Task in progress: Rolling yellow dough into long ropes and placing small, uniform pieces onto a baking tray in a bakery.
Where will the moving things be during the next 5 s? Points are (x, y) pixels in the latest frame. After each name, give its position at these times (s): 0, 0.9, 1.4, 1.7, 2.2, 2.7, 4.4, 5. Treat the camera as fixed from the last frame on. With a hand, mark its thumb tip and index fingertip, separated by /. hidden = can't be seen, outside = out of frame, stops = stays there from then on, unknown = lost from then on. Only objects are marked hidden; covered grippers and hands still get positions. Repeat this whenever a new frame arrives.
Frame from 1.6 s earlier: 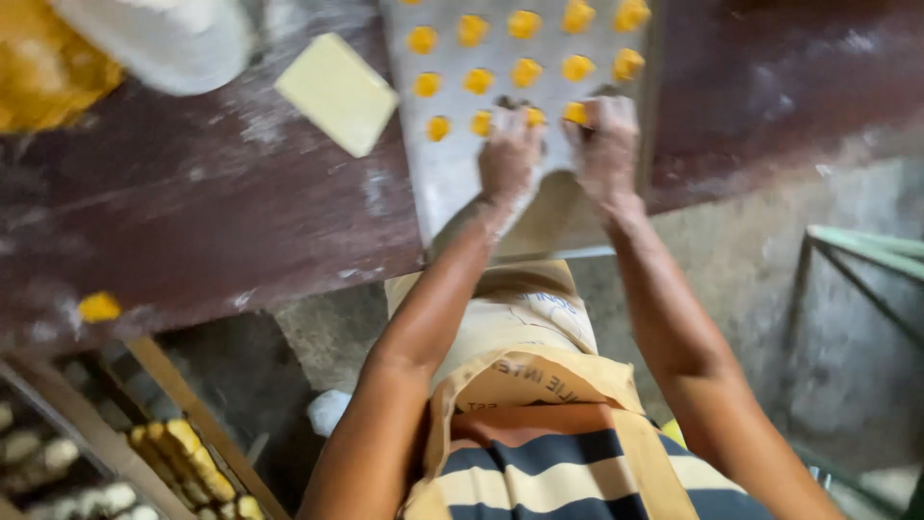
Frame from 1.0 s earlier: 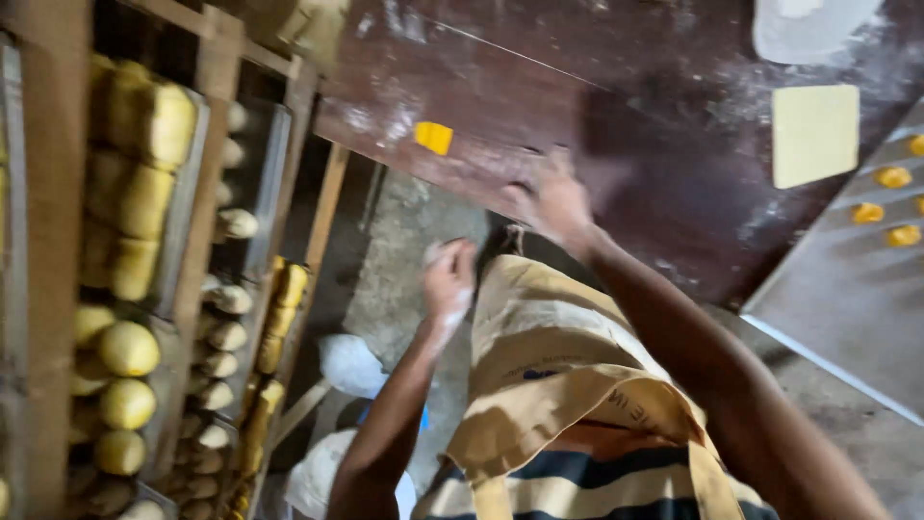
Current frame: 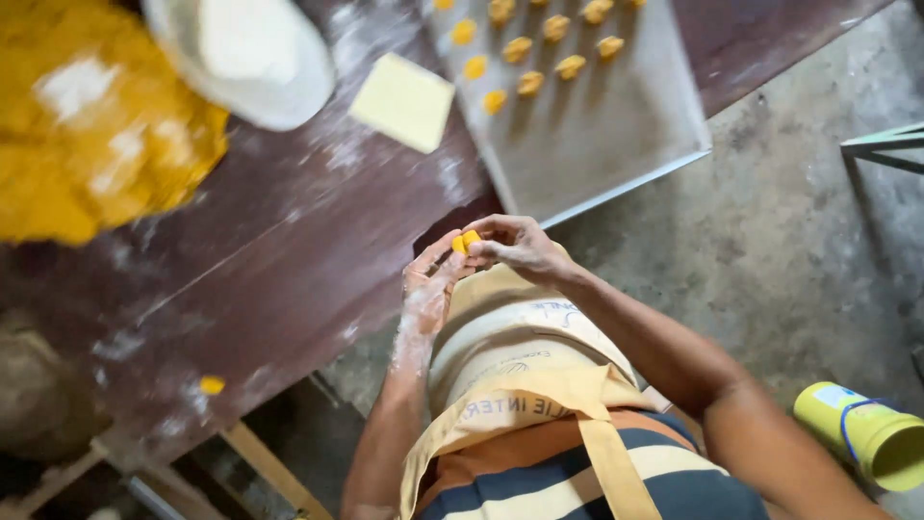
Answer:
metal baking tray: (577, 79) (577, 79) (577, 79) (577, 79) (577, 79) (577, 79) outside outside
small yellow dough piece: (472, 240) (643, 31) (654, 31) (648, 33) (648, 33) (648, 33) outside outside
small yellow dough piece: (461, 244) (489, 158) (509, 140) (504, 137) (504, 137) (504, 137) (574, 61) outside
small yellow dough piece: (212, 384) (212, 384) (212, 384) (212, 384) (340, 285) (496, 184) (624, 26) outside
small yellow dough piece: (570, 66) (570, 66) (570, 66) (570, 66) (570, 66) (570, 66) outside outside
small yellow dough piece: (609, 48) (609, 48) (609, 48) (609, 48) (609, 48) (609, 48) outside outside
left hand: (462, 256)/(454, 231) (503, 158)/(481, 152) (519, 141)/(497, 128) (322, 280)/(324, 279) (357, 288)/(341, 281) (514, 183)/(493, 174) (561, 113)/(566, 127) outside
right hand: (467, 249)/(462, 230) (636, 39)/(643, 27) (655, 39)/(658, 29) (663, 55)/(684, 80) (425, 296)/(402, 254) (509, 200)/(497, 177) outside/(775, 35) outside

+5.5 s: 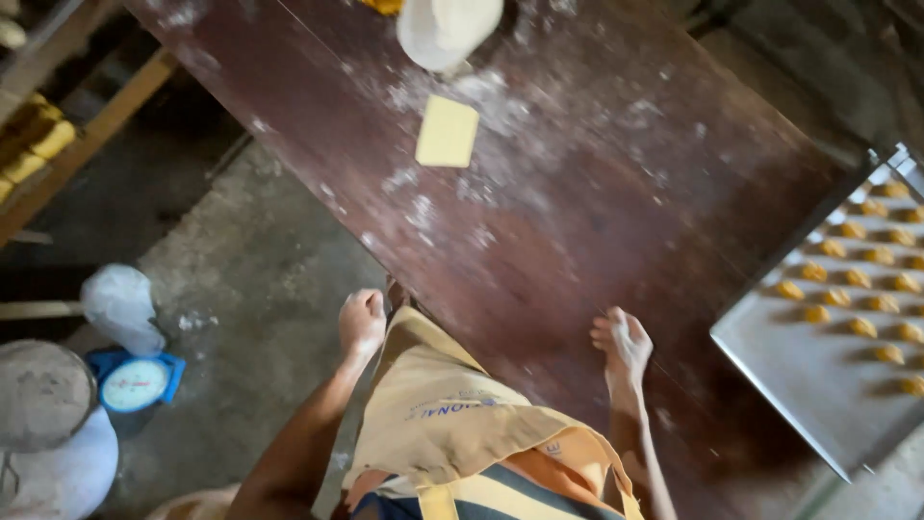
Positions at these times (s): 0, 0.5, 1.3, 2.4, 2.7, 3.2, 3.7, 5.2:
white plastic jug flour scoop: (448, 26) (455, 23) (552, 97) stops
pale yellow dough scraper: (448, 131) (448, 131) (448, 131) outside outside hidden hidden outside
left hand: (381, 293)/(384, 294) (233, 166)/(241, 170) (236, 163)/(241, 167) outside outside outside outside outside
right hand: (618, 310)/(614, 311) (466, 71)/(468, 84) (569, 144)/(563, 156) outside outside outside outside outside

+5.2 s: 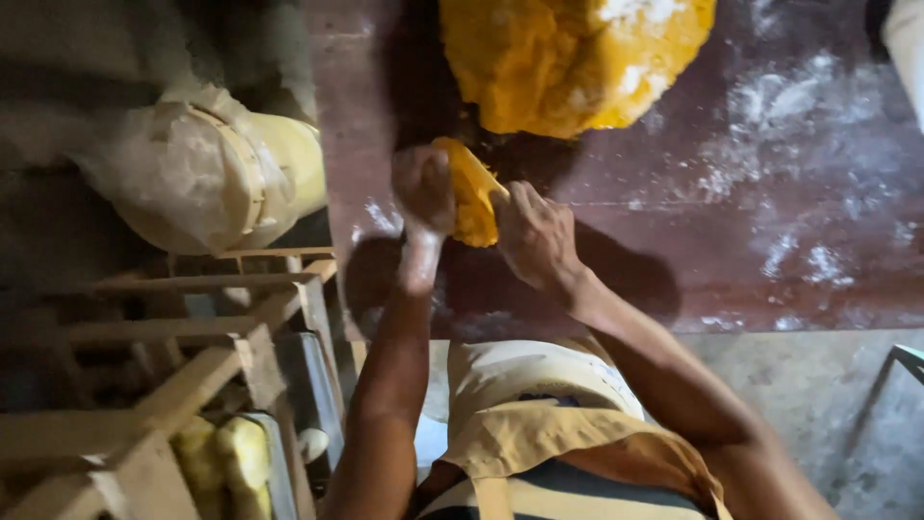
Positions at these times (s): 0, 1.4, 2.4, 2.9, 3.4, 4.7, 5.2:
pale yellow dough scraper: (484, 176) (743, 295) (874, 244) (896, 207) outside outside outside
hand-sized portion of yellow dough: (468, 194) (533, 189) (613, 230) (612, 225) (770, 79) (764, 133) (764, 133)
left hand: (436, 163)/(440, 154) (525, 142)/(473, 126) (661, 239)/(642, 231) (642, 231)/(566, 198) (785, 93)/(713, 83) (626, 366)/(615, 352) (550, 423)/(555, 423)
right hand: (495, 196)/(505, 208) (768, 290)/(764, 311) (923, 225)/(897, 238) outside/(914, 220) outside (880, 168)/(879, 157) (712, 229)/(708, 223)

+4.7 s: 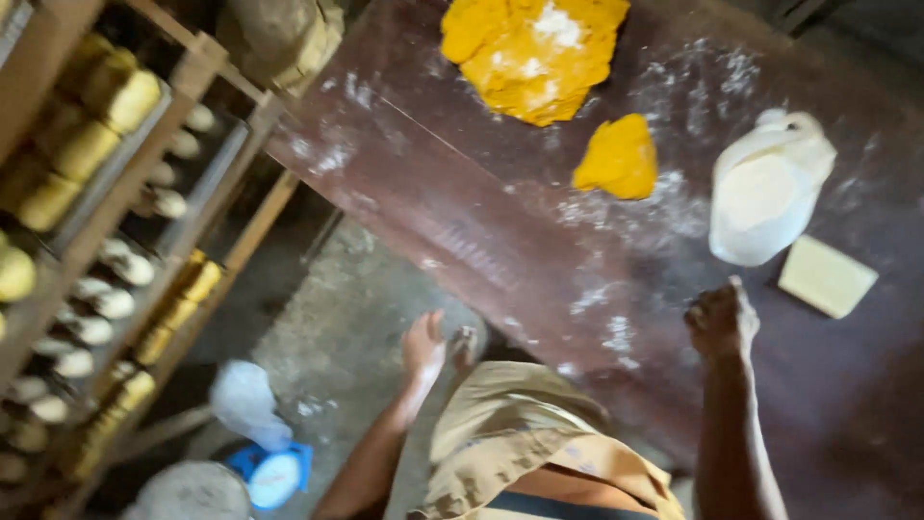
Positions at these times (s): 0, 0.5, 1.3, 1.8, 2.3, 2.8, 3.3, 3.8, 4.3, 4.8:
hand-sized portion of yellow dough: (618, 159) (618, 159) (618, 159) (618, 159) (618, 159) (618, 159) (627, 135) (610, 260) (646, 236) (630, 261)
left hand: (444, 319)/(447, 312) (357, 352)/(362, 363) (449, 386)/(447, 383) (356, 348)/(356, 353) (480, 226)/(484, 232) (728, 314)/(715, 319) (660, 141)/(599, 89) (594, 302)/(620, 250) (668, 209)/(664, 204) (600, 281)/(599, 277)
right hand: (709, 286)/(713, 279) (564, 234)/(565, 231) (857, 480)/(874, 475) (450, 181)/(449, 177) (728, 340)/(724, 355) (730, 328)/(702, 322) (719, 405)/(733, 403) (584, 298)/(620, 272) (633, 240)/(675, 214) (598, 307)/(614, 289)

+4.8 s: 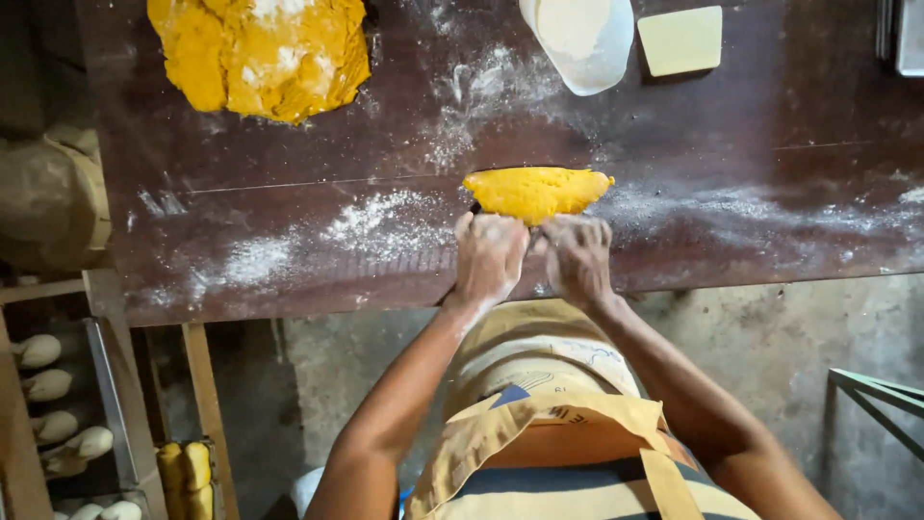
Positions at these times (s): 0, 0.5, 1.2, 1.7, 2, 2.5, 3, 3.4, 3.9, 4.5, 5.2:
hand-sized portion of yellow dough: (537, 194) (536, 186) (538, 193) (545, 207) (532, 200) (533, 189) (537, 247) (546, 199) (550, 197) (540, 221) (521, 159)
left hand: (527, 231)/(524, 226) (530, 158)/(518, 151) (528, 184)/(526, 163) (449, 179)/(429, 144) (476, 159)/(451, 125) (533, 170)/(514, 160) (534, 219)/(528, 200) (544, 210)/(534, 177) (545, 214)/(531, 178) (511, 235)/(506, 189) (510, 155)/(491, 134)
right hand: (544, 242)/(544, 220) (532, 170)/(542, 145) (532, 194)/(531, 166) (644, 172)/(638, 147) (592, 183)/(596, 153) (533, 184)/(533, 153) (556, 230)/(560, 205) (545, 220)/(556, 186) (552, 225)/(565, 184) (556, 238)/(558, 197) (535, 180)/(545, 138)

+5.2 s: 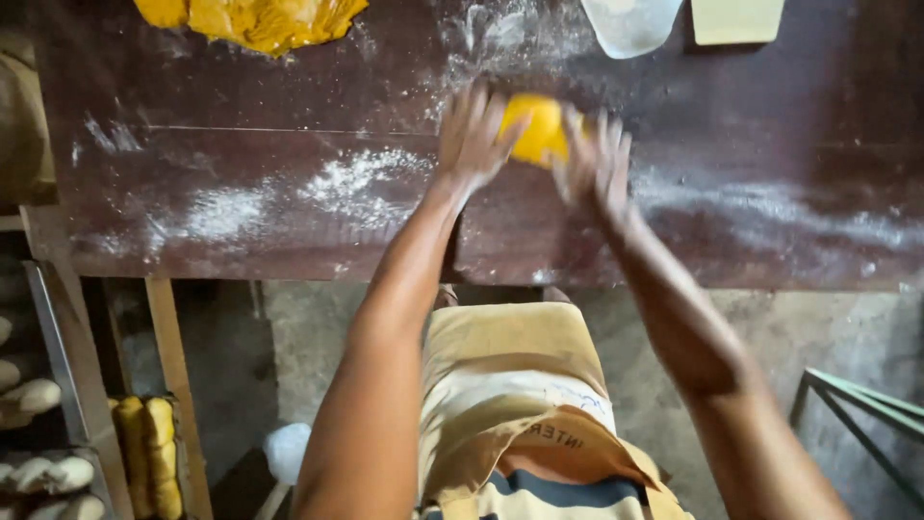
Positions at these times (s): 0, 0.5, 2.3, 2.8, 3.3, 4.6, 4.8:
hand-sized portion of yellow dough: (536, 130) (591, 230) (720, 106) (720, 106) (720, 106) (720, 106) (747, 118)
left hand: (522, 123)/(502, 96) (580, 235)/(547, 208) (350, 361)/(351, 347) (384, 336)/(385, 339) (319, 241)/(324, 234) (386, 185)/(351, 173) (607, 224)/(601, 174)
right hand: (545, 156)/(564, 108) (605, 260)/(618, 217) outside (599, 24)/(596, 33) (716, 140)/(690, 164) (681, 221)/(701, 200) (793, 148)/(820, 134)

